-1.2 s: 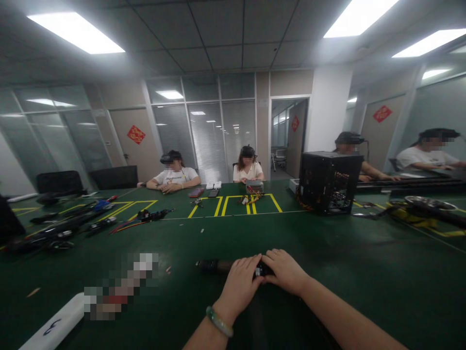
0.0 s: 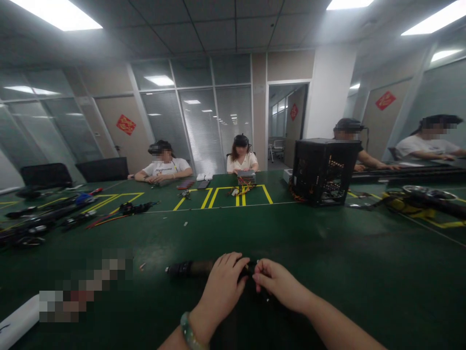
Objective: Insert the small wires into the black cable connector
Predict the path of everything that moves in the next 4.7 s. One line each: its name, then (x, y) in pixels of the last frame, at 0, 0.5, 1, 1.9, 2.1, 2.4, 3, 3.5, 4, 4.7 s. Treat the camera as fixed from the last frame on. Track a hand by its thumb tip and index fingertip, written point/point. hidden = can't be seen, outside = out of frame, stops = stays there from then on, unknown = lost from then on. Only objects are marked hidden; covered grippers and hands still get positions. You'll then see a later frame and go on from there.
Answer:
black cylindrical cable connector: (214, 268) (215, 268) (213, 269) (213, 270) (211, 273) (211, 272) (211, 271) (210, 276) stops
left hand: (242, 275)/(250, 261) (249, 272)/(250, 266) (244, 274)/(249, 266) (248, 280)/(249, 276) (248, 280)/(249, 277) (248, 280)/(249, 276) (248, 276)/(251, 274) (249, 278)/(251, 276) stops
right hand: (254, 275)/(256, 278) (264, 266)/(263, 267) (260, 274)/(259, 274) (259, 280)/(259, 280) (258, 279)/(258, 280) (257, 279)/(256, 279) (255, 274)/(254, 279) (255, 276)/(254, 280) (258, 277)/(256, 282) (258, 278)/(260, 282)

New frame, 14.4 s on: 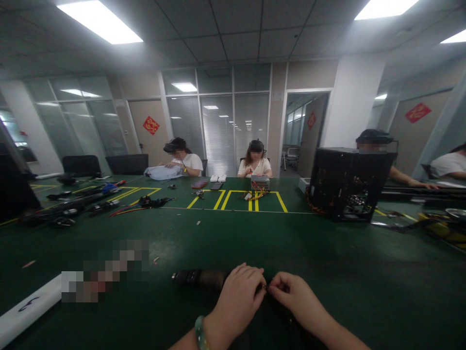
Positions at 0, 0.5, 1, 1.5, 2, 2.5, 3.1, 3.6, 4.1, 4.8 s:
left hand: (262, 290)/(266, 287) (262, 291)/(267, 291) (260, 290)/(266, 289) (262, 292)/(267, 288) (263, 291)/(268, 291) (266, 292)/(266, 290) (266, 293)/(266, 288) (154, 270)/(152, 257) (111, 296)/(101, 279) (106, 294)/(90, 280)

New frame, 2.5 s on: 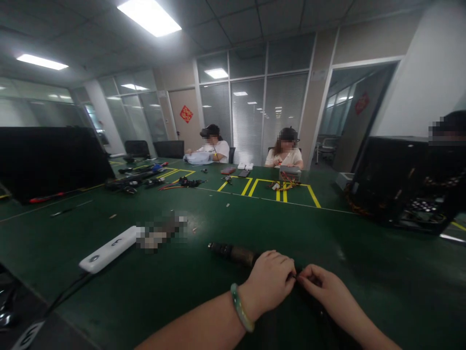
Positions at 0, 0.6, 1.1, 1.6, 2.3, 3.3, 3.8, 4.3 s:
smartphone: (157, 235) (157, 235) (157, 235) (156, 239) (157, 238) (166, 229) (161, 219) (158, 219)
left hand: (295, 279)/(295, 277) (295, 280)/(296, 276) (196, 237)/(193, 226) (165, 249)/(157, 235) (162, 247)/(150, 234) (172, 232)/(162, 219) (162, 231)/(156, 213) (162, 232)/(160, 215)

